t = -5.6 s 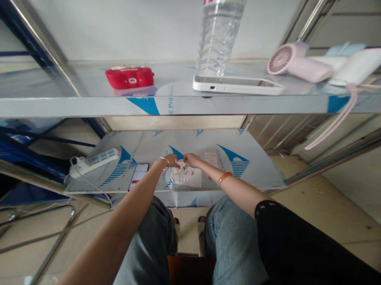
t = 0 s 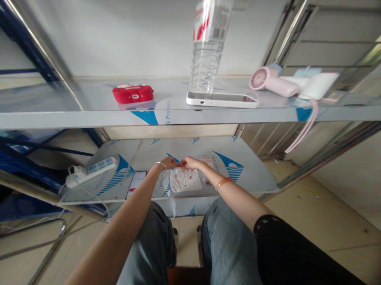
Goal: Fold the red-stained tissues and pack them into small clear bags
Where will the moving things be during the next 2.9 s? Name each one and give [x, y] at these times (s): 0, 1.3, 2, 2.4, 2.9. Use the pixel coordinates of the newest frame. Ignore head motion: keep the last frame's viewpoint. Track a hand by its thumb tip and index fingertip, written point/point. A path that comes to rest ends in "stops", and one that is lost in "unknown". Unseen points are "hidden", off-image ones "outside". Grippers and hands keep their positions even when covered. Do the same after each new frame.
left hand: [181, 166]/[175, 167] [181, 158]/[179, 158] [181, 162]/[183, 162] [184, 163]/[184, 164] [185, 164]/[185, 165]
right hand: [182, 170]/[181, 171] [191, 158]/[190, 158] [188, 161]/[186, 161] [188, 165]/[186, 165] [190, 165]/[188, 166]

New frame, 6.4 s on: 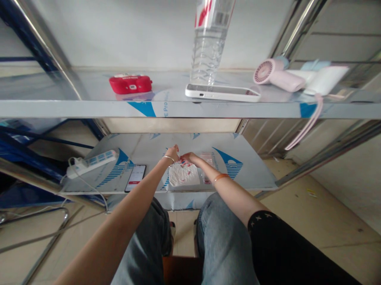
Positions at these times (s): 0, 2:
left hand: [177, 160]/[178, 152] [180, 166]/[179, 164]
right hand: [178, 157]/[179, 162] [178, 166]/[178, 167]

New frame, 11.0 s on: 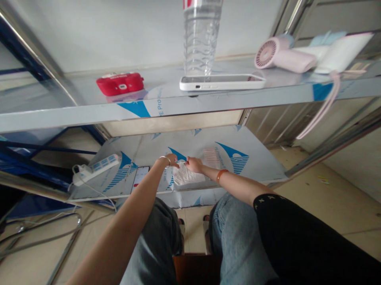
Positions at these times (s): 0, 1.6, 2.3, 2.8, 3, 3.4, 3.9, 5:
small clear plastic bag: [183, 165] [181, 162] [182, 159] [186, 157] [186, 157] [187, 156] [191, 154] [193, 154]
left hand: [178, 168]/[177, 162] [178, 168]/[178, 162] [179, 163]/[178, 160] [187, 158]/[184, 156] [187, 159]/[185, 153] [184, 157]/[182, 154] [185, 151]/[185, 151] [189, 151]/[187, 152]
right hand: [186, 161]/[188, 161] [182, 161]/[184, 163] [184, 163]/[181, 160] [186, 162]/[186, 158] [190, 161]/[188, 158] [189, 153]/[190, 151] [196, 147]/[195, 147] [196, 148]/[195, 149]

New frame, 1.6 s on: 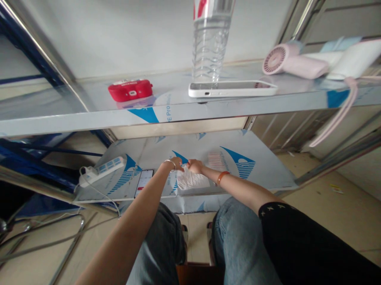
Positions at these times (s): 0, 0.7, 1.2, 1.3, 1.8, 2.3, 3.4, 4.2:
small clear plastic bag: [185, 166] [186, 164] [191, 162] [191, 162] [192, 160] [196, 159] [198, 158] [197, 162]
left hand: [182, 172]/[182, 166] [183, 167]/[182, 164] [192, 163]/[188, 160] [191, 163]/[190, 157] [189, 161]/[187, 159] [190, 155]/[190, 156] [194, 155]/[192, 156] [195, 160]/[196, 162]
right hand: [187, 165]/[188, 167] [189, 168]/[185, 164] [191, 166]/[191, 162] [195, 165]/[193, 163] [194, 158]/[195, 155] [201, 152]/[200, 151] [201, 153]/[200, 153] [199, 160]/[197, 161]

